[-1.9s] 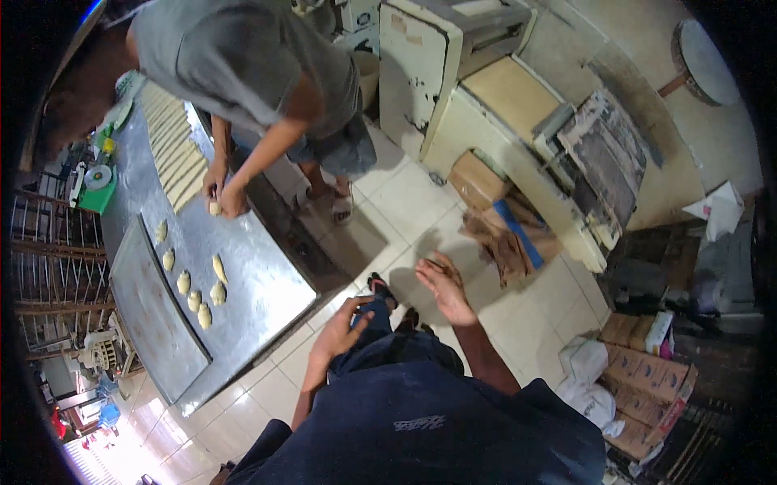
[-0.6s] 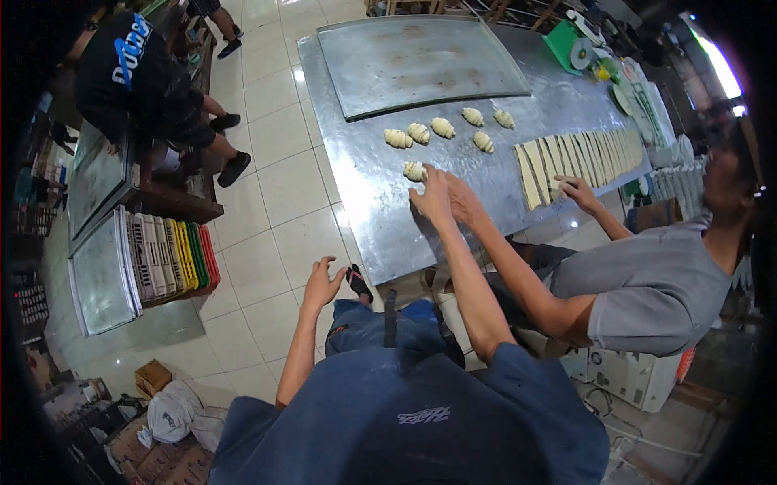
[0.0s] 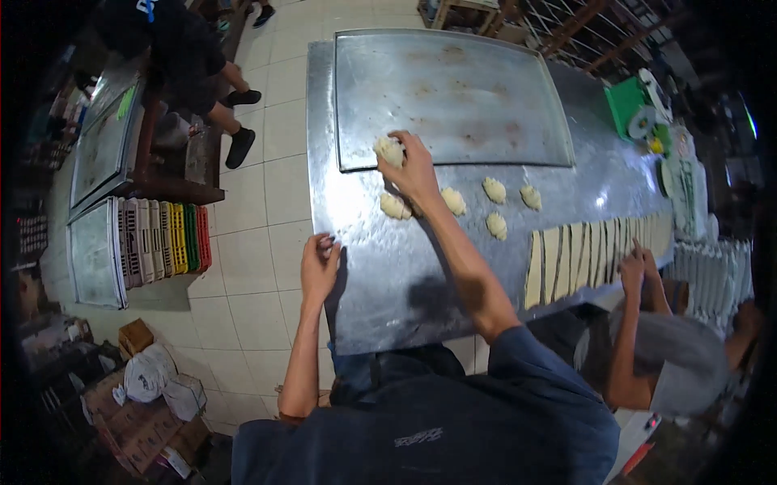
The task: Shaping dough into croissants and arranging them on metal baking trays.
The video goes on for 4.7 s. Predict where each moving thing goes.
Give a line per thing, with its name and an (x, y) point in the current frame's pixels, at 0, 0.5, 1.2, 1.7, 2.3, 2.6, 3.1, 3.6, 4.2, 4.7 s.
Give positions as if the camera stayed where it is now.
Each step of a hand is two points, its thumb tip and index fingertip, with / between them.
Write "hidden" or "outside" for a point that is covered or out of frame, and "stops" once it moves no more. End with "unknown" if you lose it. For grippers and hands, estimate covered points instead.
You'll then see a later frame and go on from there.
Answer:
metal baking tray: (449, 99) (449, 99) (449, 99) (450, 99) (466, 103) stops
rolled croissant: (388, 150) (383, 129) stops
rolled croissant: (395, 205) (406, 201) (371, 48) (383, 50) stops
rolled croissant: (424, 209) (425, 201) (380, 83) stops
rolled croissant: (453, 200) (453, 200) (453, 200) (453, 200) (438, 120) stops
rolled croissant: (494, 190) (494, 190) (494, 190) (494, 190) (494, 190) (494, 190) (426, 76) stops
rolled croissant: (497, 226) (497, 226) (497, 226) (497, 226) (497, 226) (497, 226) (497, 226) (495, 219) (418, 48) (426, 64)
left hand: (340, 246)/(331, 237) (413, 213)/(397, 186) (387, 58)/(370, 46) (345, 143)/(333, 127) (390, 191)/(374, 178) (401, 218)/(389, 204) (421, 207)/(409, 195) (429, 212)/(421, 199) (434, 195)/(420, 190) (426, 170)/(410, 168)
right hand: (384, 161)/(396, 137) (423, 212)/(425, 187) (400, 95)/(409, 76) (403, 100)/(409, 95) (432, 135)/(435, 113) (488, 184)/(502, 162) (427, 87)/(428, 69) (490, 225)/(498, 205) (424, 59)/(427, 43) (525, 203)/(537, 189)

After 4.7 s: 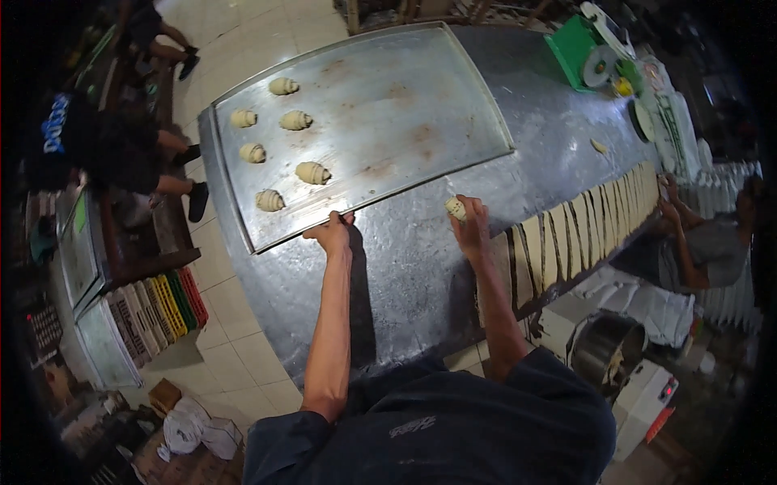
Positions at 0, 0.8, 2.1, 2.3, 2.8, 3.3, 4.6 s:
metal baking tray: (358, 127) (368, 140) stops
rolled croissant: (295, 120) (307, 149) (312, 153) stops
rolled croissant: (456, 209) (389, 184) stops
rolled croissant: hidden hidden hidden (591, 162) (591, 162) (591, 162) (511, 149)
croissant dough piece: (480, 277) (480, 277) (480, 277) (480, 277) (480, 277) (468, 288) (469, 267)
left hand: (336, 212)/(322, 212) (327, 284)/(314, 288) (305, 424)/(304, 425) (307, 425)/(305, 425) (345, 400)/(338, 398) (449, 243)/(441, 229) (438, 327)/(418, 333)
right hand: (452, 215)/(461, 195) (308, 160)/(307, 136) (261, 238)/(257, 204) (297, 214)/(306, 175) (448, 256)/(457, 250) (459, 318)/(476, 302) (500, 157)/(499, 136)

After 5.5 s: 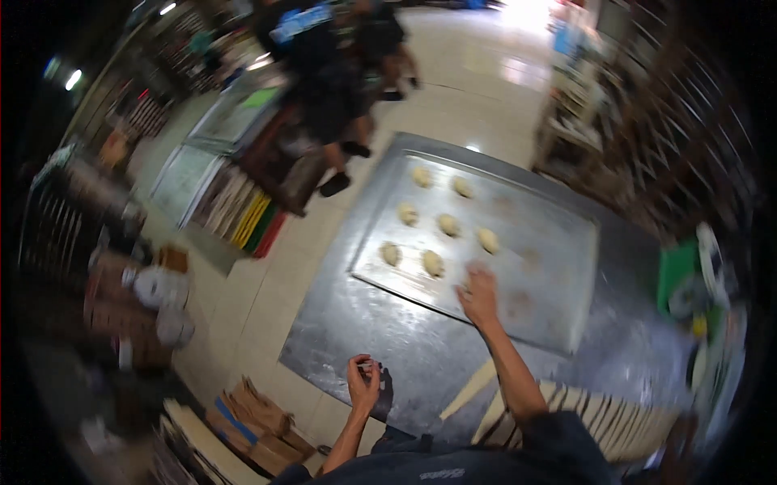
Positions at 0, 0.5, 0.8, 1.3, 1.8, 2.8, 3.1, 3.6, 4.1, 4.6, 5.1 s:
croissant dough piece: (471, 388) (471, 388) (471, 388) (471, 388) (469, 378) (464, 386) (456, 389) (457, 389) (448, 390) (433, 396) (421, 400)
small dough scrap: (647, 354) (647, 354) (647, 366) (555, 393) (489, 349) hidden hidden hidden hidden hidden hidden
left hand: (377, 366)/(368, 359) (457, 371)/(449, 361) (543, 389)/(537, 379) (548, 401)/(545, 389) (472, 362)/(470, 348) (467, 373)/(478, 365) (445, 394)/(443, 382) (434, 415)/(428, 408) (405, 412)/(404, 409) (400, 415)/(399, 410) (391, 408)/(391, 402)
right hand: (455, 283)/(469, 259) (585, 359)/(592, 359) (645, 362)/(649, 366) (554, 395)/(552, 388) (491, 352)/(494, 351) (481, 375)/(486, 368) (449, 380)/(476, 361) (468, 383)/(479, 369) (465, 384)/(470, 378) (436, 401)/(441, 394) (419, 405)/(427, 398)

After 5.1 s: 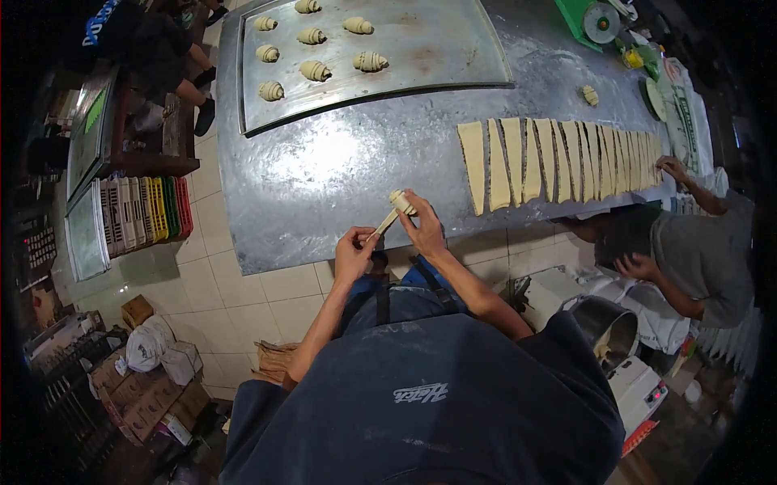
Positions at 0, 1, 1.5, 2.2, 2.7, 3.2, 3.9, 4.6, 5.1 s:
croissant dough piece: (398, 206) (389, 217) (372, 235) (405, 41) (348, 2) outside stops
rolled croissant: (590, 95) (590, 95) (590, 95) (590, 95) (590, 95) (590, 95) (506, 27) (436, 1) outside
left hand: (376, 235)/(373, 230) (372, 238)/(364, 234) (363, 248)/(359, 240) (391, 46)/(385, 46) (334, 11)/(321, 13) (354, 120)/(343, 119) (384, 150)/(369, 153) (356, 180)/(345, 184) (446, 144)/(436, 127)
right hand: (400, 213)/(402, 198) (392, 230)/(395, 215) (373, 250)/(373, 233) (405, 47)/(410, 33) (346, 10)/outside (403, 3)/outside (500, 39)/(507, 23) (377, 2)/outside (467, 136)/(475, 127)

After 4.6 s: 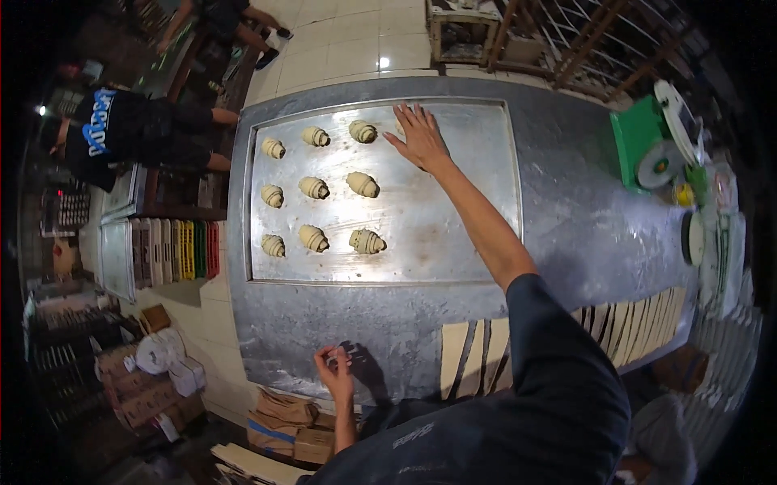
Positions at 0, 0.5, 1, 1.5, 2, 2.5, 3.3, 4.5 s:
rolled croissant: (453, 143) (401, 116) stops
triangular dough strip: (452, 355) (452, 355) (458, 381) (439, 336) (462, 353) (412, 367) stops
triangular dough strip: (474, 361) (474, 361) (474, 361) (474, 361) (471, 358) (470, 358) (444, 363) (444, 363)
triangular dough strip: (497, 348) (497, 348) (497, 348) (497, 348) (497, 348) (497, 348) (487, 352) (486, 377)
triangular dough strip: (511, 354) (511, 354) (511, 354) (511, 354) (511, 354) (511, 354) (511, 354) (464, 375)
left hand: (340, 350)/(332, 347) (430, 327)/(425, 307) (444, 388)/(449, 376) (419, 368)/(421, 376) (459, 328)/(451, 314) (475, 313)/(475, 302) (389, 377)/(373, 367) (399, 374)/(383, 364)
right hand: (389, 134)/(397, 105) (453, 323)/(464, 314) (459, 375)/(471, 364) (501, 320)/(509, 315) (479, 369)/(487, 366) (462, 372)/(480, 370) (472, 324)/(480, 312) (508, 355)/(517, 344)

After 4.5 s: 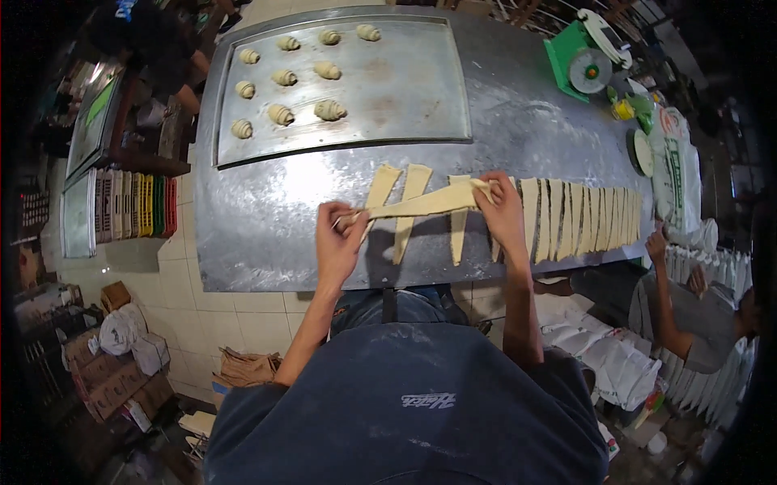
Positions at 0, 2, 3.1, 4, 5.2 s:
triangular dough strip: (435, 201) (499, 197) (499, 197) (499, 197) (456, 216)
small dough lump: hidden hidden (609, 209) (529, 201) (426, 157)
left hand: (367, 216)/(350, 208) (496, 243)/(483, 249) (360, 113)/(361, 131) (543, 210)/(524, 200) (438, 176)/(440, 165)
right hand: (475, 192)/(481, 181) (482, 244)/(483, 229) (604, 205)/(606, 202) (519, 245)/(520, 218) (462, 188)/(463, 183)

